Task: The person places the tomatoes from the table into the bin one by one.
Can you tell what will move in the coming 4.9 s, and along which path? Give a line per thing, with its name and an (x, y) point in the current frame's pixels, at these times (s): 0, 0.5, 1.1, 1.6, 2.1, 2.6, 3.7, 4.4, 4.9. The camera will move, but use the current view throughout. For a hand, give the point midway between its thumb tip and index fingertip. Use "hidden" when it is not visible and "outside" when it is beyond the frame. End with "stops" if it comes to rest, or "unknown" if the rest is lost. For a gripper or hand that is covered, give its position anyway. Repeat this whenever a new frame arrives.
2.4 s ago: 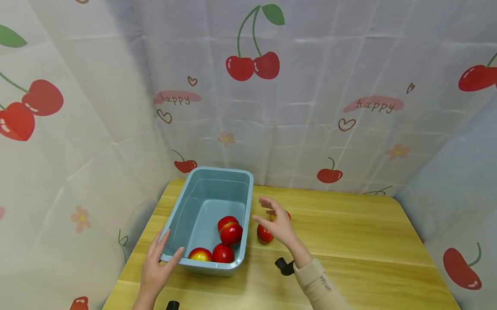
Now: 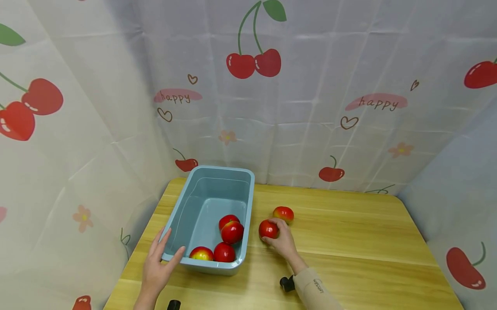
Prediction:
red and yellow tomato: (269, 230) (270, 228) (272, 218) (272, 210) (272, 202) (270, 196) (253, 196) (238, 199) (232, 203)
right hand: (268, 229) (270, 226) (273, 217) (273, 209) (274, 200) (273, 194) (256, 195) (241, 198) (233, 201)

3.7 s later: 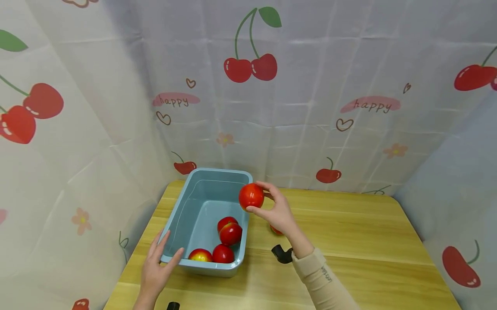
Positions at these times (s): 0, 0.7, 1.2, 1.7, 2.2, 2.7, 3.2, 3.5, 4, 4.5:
red and yellow tomato: (251, 197) (236, 200) (230, 204) (227, 208) (198, 238) stops
right hand: (253, 195) (239, 199) (231, 202) (229, 205) (237, 205) (248, 205) (261, 203) (267, 203) (273, 205) (277, 208)

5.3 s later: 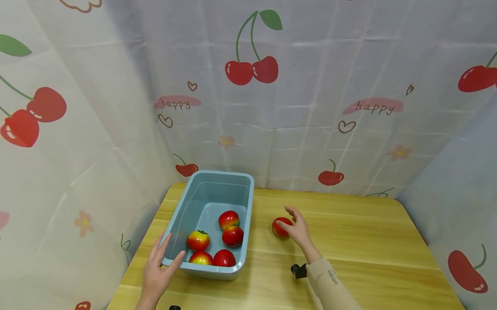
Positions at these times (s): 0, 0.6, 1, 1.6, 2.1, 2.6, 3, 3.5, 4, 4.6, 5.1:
red and yellow tomato: (282, 227) (282, 227) (281, 227) (282, 219) (281, 210) (277, 204) (274, 201) (273, 202) (266, 204) (254, 208) (247, 212)
right hand: (283, 214) (281, 221) (280, 225) (281, 217) (280, 209) (275, 204) (272, 202) (270, 202) (263, 203) (250, 207) (244, 210)

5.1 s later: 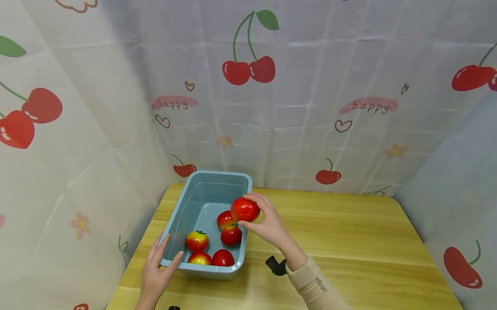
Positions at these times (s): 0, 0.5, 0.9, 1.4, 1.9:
red and yellow tomato: (245, 210) (241, 213) (238, 217) (212, 225) (212, 225)
right hand: (243, 209) (238, 213) (234, 217) (235, 218) (238, 217)

